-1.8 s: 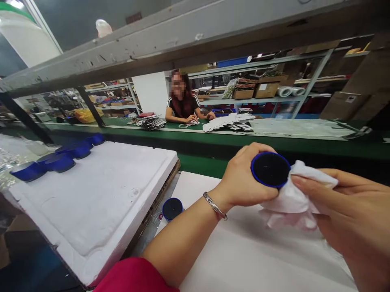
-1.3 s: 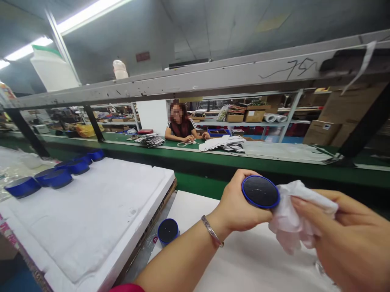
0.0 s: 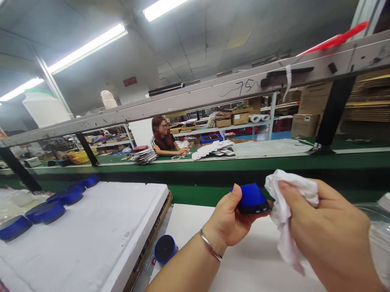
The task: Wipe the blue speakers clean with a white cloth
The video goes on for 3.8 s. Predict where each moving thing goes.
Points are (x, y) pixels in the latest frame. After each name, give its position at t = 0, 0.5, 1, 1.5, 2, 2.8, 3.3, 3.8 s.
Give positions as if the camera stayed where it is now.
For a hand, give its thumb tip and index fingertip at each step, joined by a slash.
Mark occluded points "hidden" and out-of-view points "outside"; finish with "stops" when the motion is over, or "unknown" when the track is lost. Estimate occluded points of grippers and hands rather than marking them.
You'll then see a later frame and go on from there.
round blue speaker: (251, 199) (249, 193) (254, 203) (244, 195) (242, 193) (227, 187) (239, 194) (245, 196)
white cloth: (288, 213) (276, 210) (275, 208) (284, 207) (277, 206) (263, 201) (258, 210) (267, 207)
left hand: (238, 182)/(257, 188) (231, 171)/(254, 184) (260, 198)/(249, 183) (236, 176)/(248, 189) (219, 179)/(251, 189) (215, 170)/(231, 180) (246, 186)/(244, 182) (239, 179)/(246, 190)
right hand: (272, 183)/(276, 186) (262, 179)/(264, 182) (259, 184)/(264, 193) (269, 183)/(277, 189) (267, 180)/(270, 183) (258, 186)/(258, 192) (255, 192)/(260, 197) (256, 189)/(260, 194)

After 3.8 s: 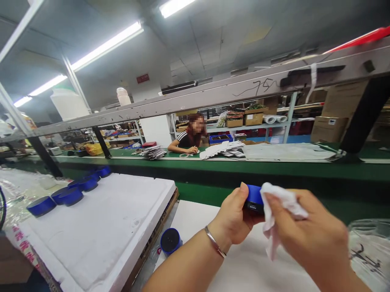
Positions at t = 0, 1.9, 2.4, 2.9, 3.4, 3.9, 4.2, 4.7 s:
round blue speaker: (255, 200) hidden (253, 199) (244, 201) (251, 197) (248, 192) (251, 197) (247, 192)
white cloth: (278, 213) hidden hidden (260, 213) (289, 211) (283, 213) (274, 210) (287, 214)

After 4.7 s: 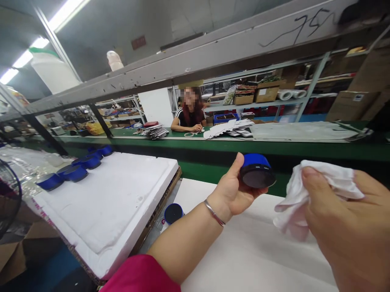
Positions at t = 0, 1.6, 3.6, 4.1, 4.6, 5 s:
round blue speaker: (257, 171) (262, 172) hidden (203, 162) stops
round blue speaker: (174, 214) (174, 214) hidden hidden (231, 189) (262, 181)
white cloth: (303, 195) (295, 197) hidden hidden hidden (301, 193)
left hand: (238, 156)/(262, 166) (236, 158)/(272, 167) (239, 154)/(220, 148) (197, 233)/(189, 200) (239, 207)/(228, 176) (278, 202)/(270, 171)

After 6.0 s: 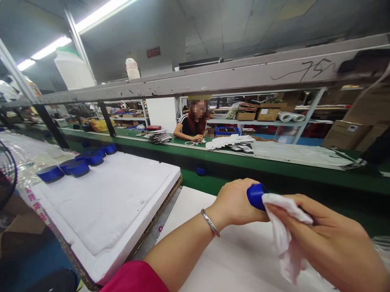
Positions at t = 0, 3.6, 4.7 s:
round blue speaker: (257, 197) (261, 195) (274, 204)
left hand: (273, 222)/(262, 192) (277, 212)/(264, 183) (320, 237)/(272, 198)

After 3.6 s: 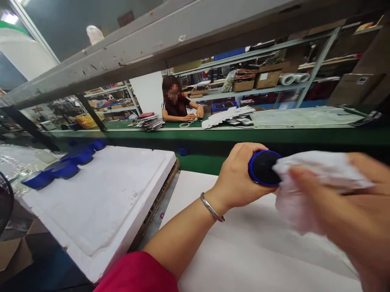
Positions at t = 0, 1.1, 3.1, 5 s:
round blue speaker: (265, 168) (282, 176) (267, 162) (267, 174)
white cloth: hidden hidden (288, 199) (319, 185)
left hand: (285, 184)/(269, 154) (348, 211)/(279, 168) (277, 156)/(271, 143) (283, 196)/(268, 151)

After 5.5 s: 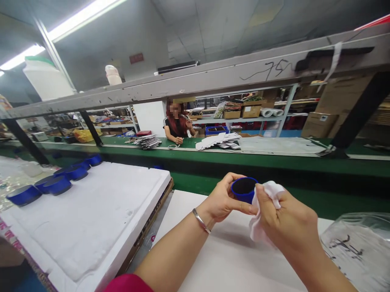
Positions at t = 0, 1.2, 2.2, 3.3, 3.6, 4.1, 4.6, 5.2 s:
round blue speaker: (244, 191) (242, 189) (251, 194) (254, 199) (255, 196) (240, 189) (244, 188) (240, 183)
white cloth: (265, 207) (287, 204) (275, 207) (273, 198) (279, 200) (264, 213) (273, 220) (271, 217)
left hand: (264, 219)/(246, 182) (255, 188)/(248, 174) (241, 178)/(255, 187) (284, 238)/(252, 173) (284, 233)/(255, 172) (259, 201)/(246, 178) (273, 205)/(248, 173) (251, 195)/(242, 166)
right hand: (258, 187)/(266, 205) (284, 178)/(292, 202) (268, 182)/(279, 203) (258, 183)/(267, 198) (261, 181)/(269, 192) (253, 193)/(260, 203) (264, 183)/(269, 193) (255, 190)/(254, 193)

